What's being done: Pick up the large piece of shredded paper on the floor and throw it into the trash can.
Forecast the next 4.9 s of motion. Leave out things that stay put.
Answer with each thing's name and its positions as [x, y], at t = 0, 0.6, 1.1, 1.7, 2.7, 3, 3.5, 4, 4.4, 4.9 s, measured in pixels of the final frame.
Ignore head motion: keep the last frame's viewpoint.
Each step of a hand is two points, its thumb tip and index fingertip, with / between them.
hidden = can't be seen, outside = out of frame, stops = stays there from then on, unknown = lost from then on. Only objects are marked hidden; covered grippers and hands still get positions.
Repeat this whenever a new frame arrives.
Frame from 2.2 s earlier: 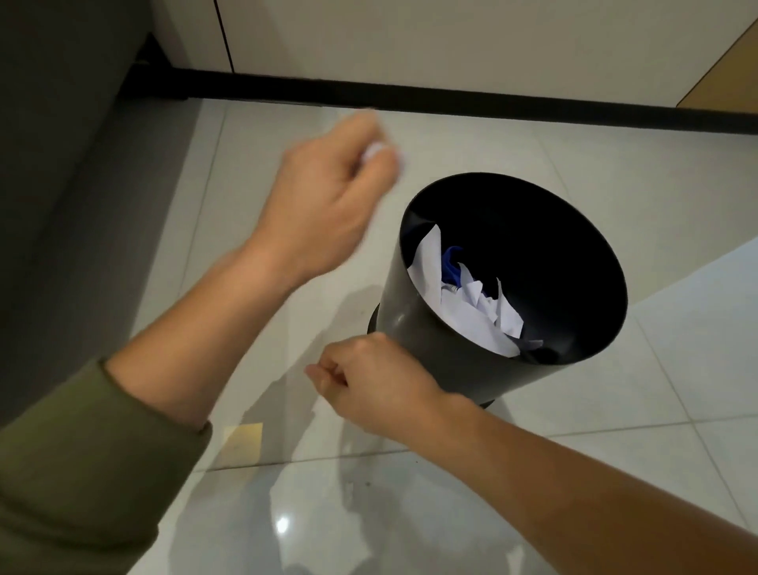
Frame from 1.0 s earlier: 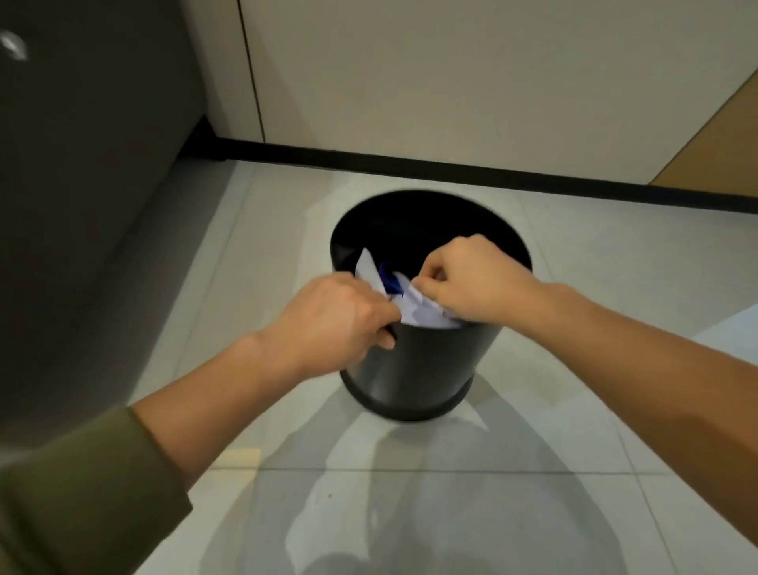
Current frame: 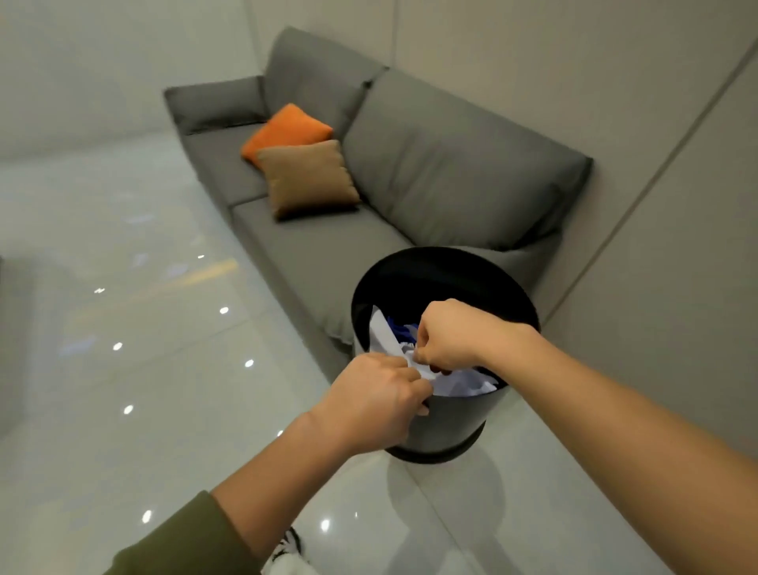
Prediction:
round metal trash can: [441, 350] [46, 336] outside outside outside outside [18, 282] [23, 289] stops
large angular white paper piece: hidden [81, 342] [81, 342] [81, 342] [81, 342] [81, 342] [81, 342] [81, 342] [91, 340] [83, 307]
left hand: [410, 423]/[406, 414] [58, 424]/[29, 423] outside outside outside outside [32, 301]/[26, 298] [35, 292]/[30, 292] [84, 332]/[66, 338] [70, 302]/[72, 300]
right hand: [422, 351]/[441, 362] [52, 332]/[100, 336] outside outside outside outside [5, 263]/[3, 266] [12, 279]/[10, 281] stops

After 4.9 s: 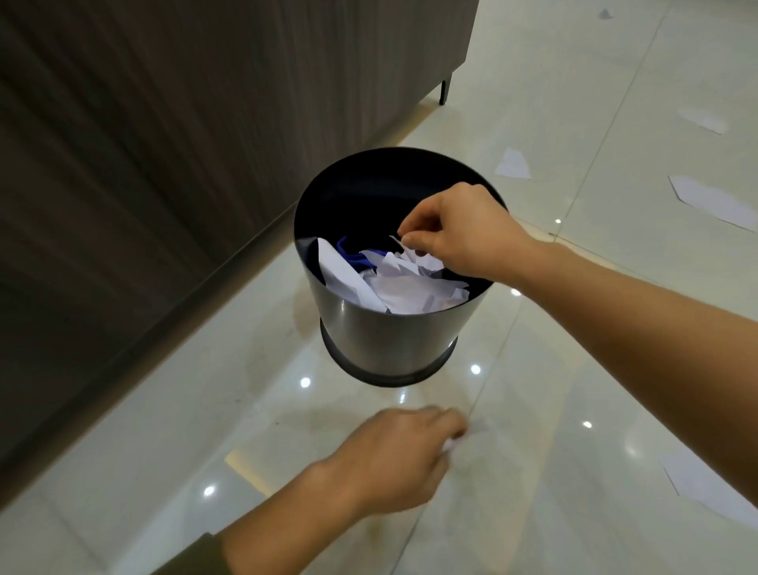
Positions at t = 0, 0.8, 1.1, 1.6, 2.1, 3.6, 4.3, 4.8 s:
large angular white paper piece: [452, 445] [406, 248] [420, 268] [420, 268] [420, 268] hidden hidden hidden
large wide white paper piece: [711, 486] [711, 486] [711, 486] [711, 486] [711, 486] [706, 296] [650, 267] [694, 179]
left hand: [447, 439]/[457, 425] [416, 274]/[386, 174] [433, 307]/[369, 327] [503, 254]/[487, 272] [661, 321]/[633, 319] [741, 235]/[719, 253] [662, 191]/[655, 203] [581, 170]/[565, 160]
right hand: [404, 233]/[396, 230] [456, 217]/[441, 207] [463, 213]/[455, 203] [501, 236]/[494, 232] [649, 312]/[645, 308] [712, 285]/[733, 303] [648, 275]/[650, 272] [666, 194]/[693, 198]

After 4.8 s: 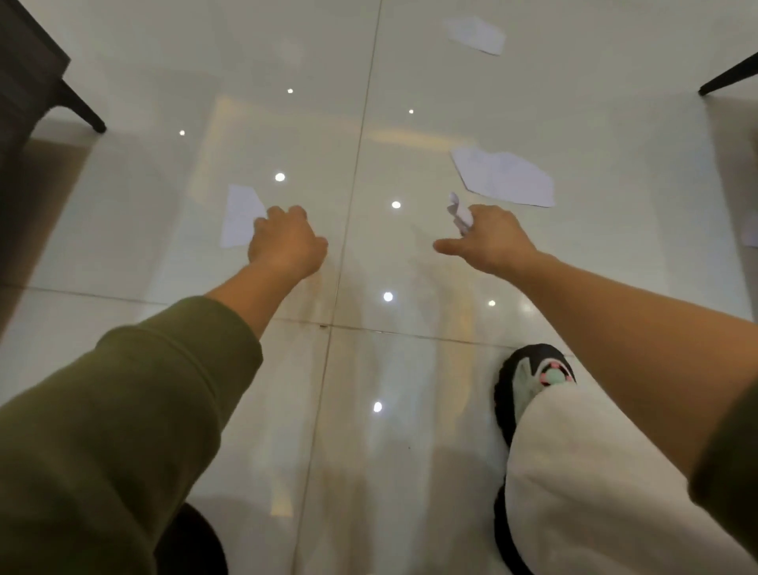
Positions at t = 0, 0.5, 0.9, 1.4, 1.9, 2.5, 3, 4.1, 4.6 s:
large wide white paper piece: [459, 213] [486, 171] [455, 174] [344, 243] [57, 416] outside outside hidden hidden
triangular white paper piece: [242, 216] [291, 201] [328, 218] [294, 141] outside outside hidden hidden hidden
long white paper piece: [503, 177] [501, 173] [440, 176] [351, 254] [70, 457] outside outside hidden hidden
left hand: [319, 233]/[299, 210] [296, 222]/[298, 196] [309, 219]/[308, 219] [301, 140]/[331, 162] outside outside outside unknown
right hand: [434, 241]/[465, 242] [460, 194]/[497, 169] [460, 184]/[464, 177] [298, 118]/[282, 166] outside outside outside unknown

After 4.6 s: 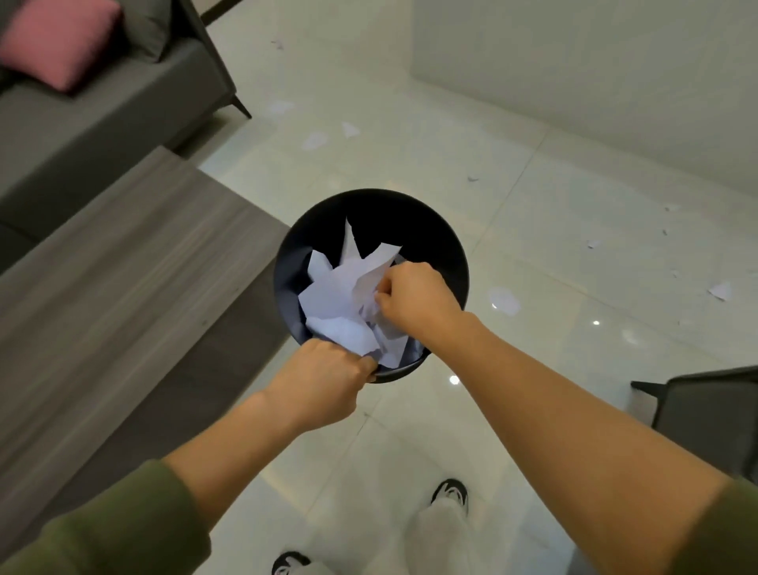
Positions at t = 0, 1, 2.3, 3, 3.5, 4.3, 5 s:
round metal trash can: [372, 285] [515, 154] [485, 218] [485, 218] [485, 218] [485, 218] [508, 196]
jagged white paper piece: [503, 301] [503, 301] [503, 301] [503, 301] [495, 301] [506, 192] [576, 154]
left hand: [332, 398]/[344, 388] [478, 205]/[490, 198] [491, 229]/[482, 234] [499, 213]/[501, 213] [491, 215]/[493, 213] [489, 220]/[482, 225] [478, 215]/[486, 214]
right hand: [382, 292]/[389, 298] [552, 128]/[548, 129] [498, 205]/[497, 205] [515, 260]/[519, 259] [500, 306]/[505, 299] [514, 192]/[511, 188] [541, 178]/[540, 179]

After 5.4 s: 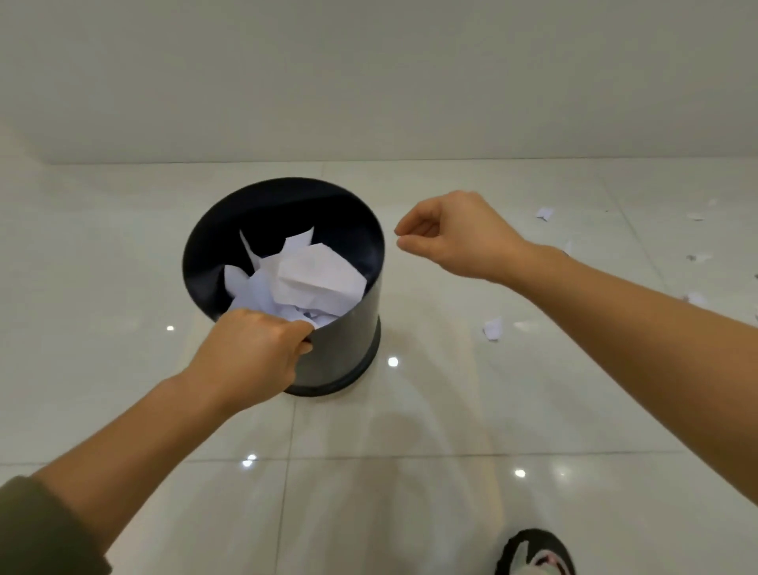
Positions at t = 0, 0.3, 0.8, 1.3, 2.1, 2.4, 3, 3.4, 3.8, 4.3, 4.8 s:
round metal trash can: [291, 285] [291, 258] [355, 206] [375, 205] stops
small folded paper scrap: hidden hidden [230, 288] [230, 288] hidden hidden hidden [328, 119] hidden hidden hidden
left hand: [284, 363]/[277, 364] [287, 319]/[284, 316] [331, 259]/[340, 248] [383, 224]/[370, 224] [251, 299]/[245, 290] [249, 304]/[243, 291] [250, 298]/[253, 296] [322, 120]/[332, 118] [398, 173]/[397, 144] [504, 209]/[502, 213] [503, 220]/[506, 219]
right hand: [400, 235]/[396, 229] [384, 192]/[376, 188] [395, 167]/[389, 164] [371, 172]/[367, 172] [367, 177]/[361, 176] [347, 187]/[341, 186] [348, 194]/[342, 192] [353, 179]/[349, 179] [421, 156]/[413, 155] [514, 233]/[511, 227] [495, 334]/[485, 312]

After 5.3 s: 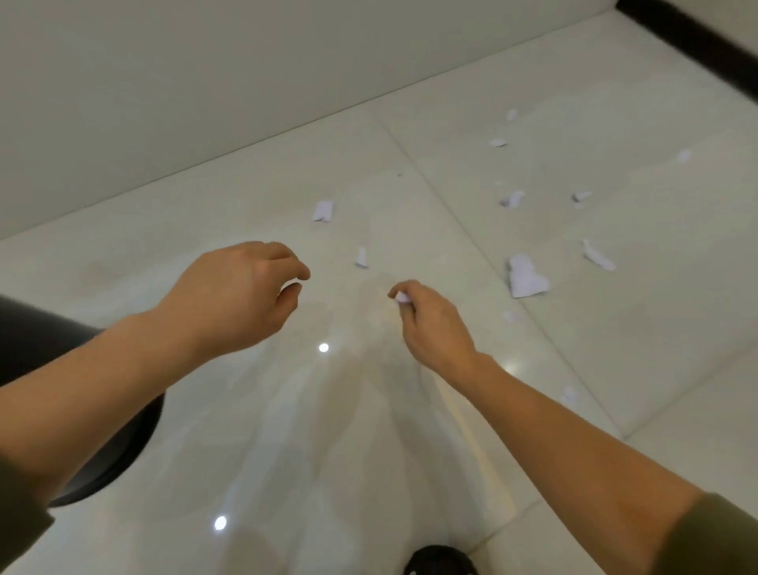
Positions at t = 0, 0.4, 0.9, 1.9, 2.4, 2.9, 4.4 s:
small crumpled paper scrap: [403, 298] [558, 328] hidden hidden hidden hidden hidden
tiny white paper scrap: hidden outside outside outside outside outside [631, 307]
left hand: [292, 282]/[300, 277] [359, 231]/[369, 216] [458, 304]/[470, 285] [443, 328]/[444, 328] [491, 324]/[502, 324] [516, 279]/[533, 251] [365, 239]/[343, 243]
right hand: [402, 294]/[392, 295] [528, 317]/[559, 323] [569, 289]/[577, 318] [646, 387]/[653, 397] [676, 403]/[685, 408] outside [610, 297]/[611, 307]

